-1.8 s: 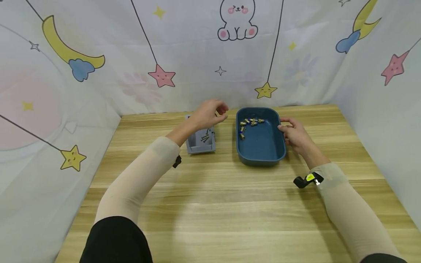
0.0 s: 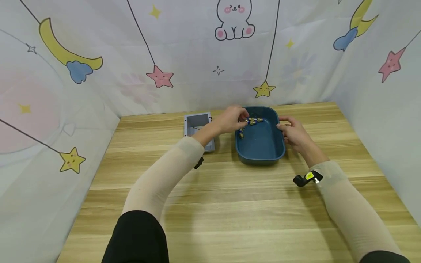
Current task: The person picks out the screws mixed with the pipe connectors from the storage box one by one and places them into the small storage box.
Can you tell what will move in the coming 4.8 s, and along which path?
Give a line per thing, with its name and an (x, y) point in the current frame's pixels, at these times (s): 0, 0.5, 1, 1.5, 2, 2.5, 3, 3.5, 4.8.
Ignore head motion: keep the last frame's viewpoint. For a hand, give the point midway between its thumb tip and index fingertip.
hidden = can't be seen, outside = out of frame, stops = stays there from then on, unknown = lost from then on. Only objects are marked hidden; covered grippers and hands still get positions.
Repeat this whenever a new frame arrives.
left hand: (244, 121) (246, 121) (248, 123) (245, 126) (243, 127) (244, 128) (246, 128) (247, 128) (253, 127)

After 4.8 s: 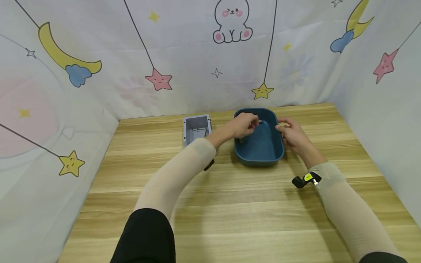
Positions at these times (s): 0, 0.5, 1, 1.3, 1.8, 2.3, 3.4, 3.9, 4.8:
thin metal screw: hidden hidden hidden hidden hidden hidden (229, 122) (221, 120) (207, 115)
left hand: (251, 128) (250, 130) (247, 129) (246, 130) (243, 129) (240, 128) (226, 122) (219, 121) (207, 118)

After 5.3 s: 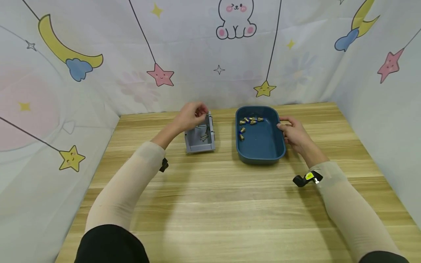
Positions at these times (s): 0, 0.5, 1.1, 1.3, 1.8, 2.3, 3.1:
thin metal screw: (204, 113) (200, 114) (198, 116) (198, 117) (199, 120) (201, 124) (203, 126)
left hand: (203, 115) (199, 114) (195, 117) (195, 118) (197, 120) (197, 124) (198, 124)

